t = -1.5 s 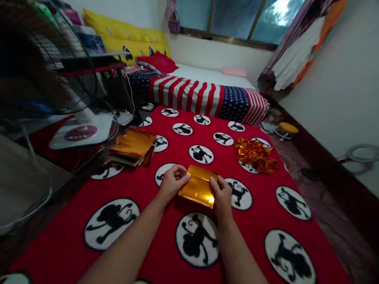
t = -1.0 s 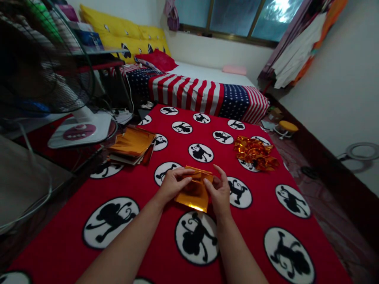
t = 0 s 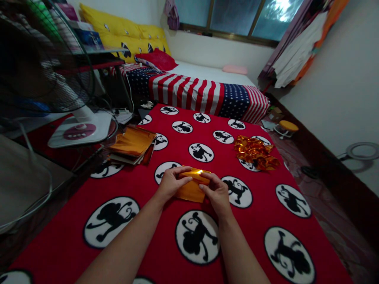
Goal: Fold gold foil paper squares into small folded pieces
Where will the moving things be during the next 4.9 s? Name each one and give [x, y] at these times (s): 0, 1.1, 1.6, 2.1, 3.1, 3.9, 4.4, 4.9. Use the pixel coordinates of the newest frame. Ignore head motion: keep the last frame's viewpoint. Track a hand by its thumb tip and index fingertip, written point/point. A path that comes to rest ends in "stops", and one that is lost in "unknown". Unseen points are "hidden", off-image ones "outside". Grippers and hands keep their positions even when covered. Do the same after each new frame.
gold foil paper sheet: [194, 185] [196, 182] [197, 178] [198, 177] [199, 175] [197, 177] [197, 181] [196, 184]
left hand: [192, 178]/[192, 169] [191, 177]/[191, 174] [190, 175]/[191, 176] [191, 177]/[192, 178] [191, 176]/[188, 164] [190, 175]/[190, 171] stops
right hand: [200, 185]/[202, 175] [206, 180]/[204, 178] [210, 178]/[209, 177] [210, 179]/[212, 176] [210, 179]/[212, 179] [210, 179]/[213, 182] [210, 179]/[215, 180] [210, 178]/[216, 175]

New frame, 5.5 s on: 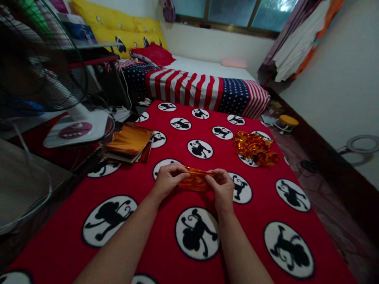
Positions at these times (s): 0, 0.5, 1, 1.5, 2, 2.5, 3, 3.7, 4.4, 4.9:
gold foil paper sheet: [195, 179] [196, 177] [196, 178] [195, 180] [194, 181] [195, 183] [197, 184] [197, 185] [198, 187] [196, 189]
right hand: [207, 176]/[212, 174] [213, 173]/[212, 174] [212, 172]/[214, 174] [211, 173]/[213, 175] [212, 173]/[219, 174] [213, 174]/[222, 175] [214, 175]/[224, 176] [214, 176]/[225, 175] [215, 174]/[227, 175] [210, 176]/[222, 175]

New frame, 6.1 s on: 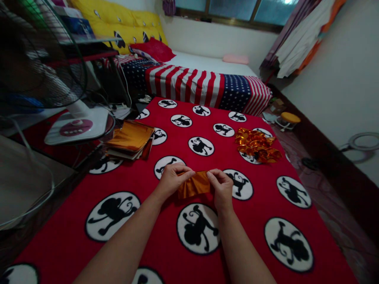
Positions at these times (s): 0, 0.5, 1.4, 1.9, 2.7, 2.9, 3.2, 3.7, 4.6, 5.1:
left hand: [195, 172]/[194, 175] [197, 174]/[198, 175] [195, 174]/[196, 177] [197, 176]/[198, 180] [195, 178]/[193, 178] [193, 177]/[192, 177] [191, 175]/[190, 175] [193, 175]/[190, 177] [197, 181]/[196, 181] [196, 180]/[193, 179]
right hand: [208, 174]/[208, 176] [209, 173]/[210, 176] [206, 174]/[206, 174] [201, 179]/[202, 180] [204, 179]/[203, 183] [205, 178]/[204, 182] [205, 178]/[205, 181] [203, 179]/[203, 182] [199, 181]/[202, 183] [202, 182]/[205, 183]

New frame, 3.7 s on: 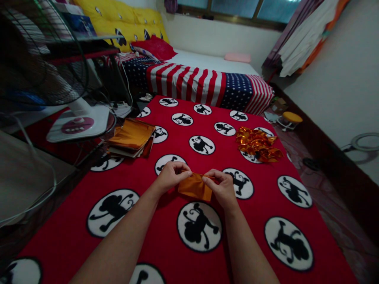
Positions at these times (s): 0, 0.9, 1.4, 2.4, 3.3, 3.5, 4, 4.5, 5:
gold foil paper sheet: [195, 186] [195, 189] [194, 188] [195, 186] [200, 169] [200, 169] [202, 165] [201, 161] [199, 176]
left hand: [193, 174]/[191, 175] [198, 179]/[197, 180] [196, 178]/[194, 178] [190, 175]/[193, 177] [187, 168]/[193, 164] [188, 168]/[192, 163] [187, 169]/[193, 164] [185, 168]/[194, 163] [194, 174]/[197, 175]
right hand: [204, 178]/[204, 181] [200, 179]/[203, 182] [203, 180]/[206, 182] [204, 178]/[207, 181] [213, 172]/[212, 170] [212, 172]/[211, 170] [216, 170]/[218, 164] [214, 165]/[210, 169] [208, 169]/[213, 174]

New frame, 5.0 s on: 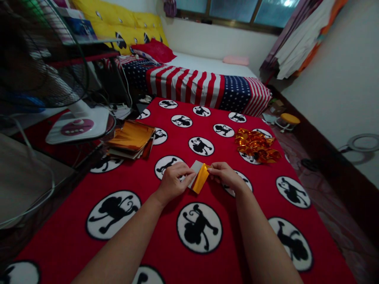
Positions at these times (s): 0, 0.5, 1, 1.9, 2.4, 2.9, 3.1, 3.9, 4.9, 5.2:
left hand: [194, 175]/[196, 176] [201, 189]/[202, 188] [202, 190]/[204, 188] [201, 190]/[203, 188] [201, 187]/[203, 184] [202, 172]/[208, 172] [203, 177]/[209, 172] [198, 181]/[209, 173] stops
right hand: [207, 170]/[212, 175] [207, 171]/[210, 175] [206, 174]/[211, 174] [207, 172]/[212, 175] [206, 173]/[210, 174] [204, 174]/[209, 178] [201, 175]/[209, 179] [200, 185]/[206, 188] [199, 191]/[204, 194] [199, 186]/[204, 189]

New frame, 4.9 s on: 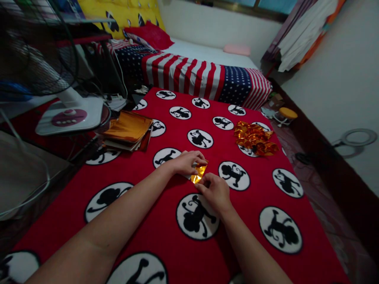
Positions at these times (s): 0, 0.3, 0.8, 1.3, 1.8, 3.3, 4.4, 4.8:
gold foil paper sheet: [198, 173] [197, 172] [198, 168] [198, 167] [198, 167] [202, 154] [199, 157] [194, 160]
left hand: [197, 173]/[208, 165] [197, 173]/[207, 165] [198, 171]/[199, 166] [196, 178]/[197, 178] [195, 178]/[196, 179] [202, 158]/[199, 157] [188, 153]/[189, 157] [181, 151]/[182, 154]
right hand: [198, 182]/[202, 185] [198, 178]/[202, 181] [200, 186]/[196, 178] [201, 174]/[203, 173] [210, 155]/[214, 159] [210, 161]/[213, 161] [210, 161]/[207, 168] [200, 169]/[203, 177]

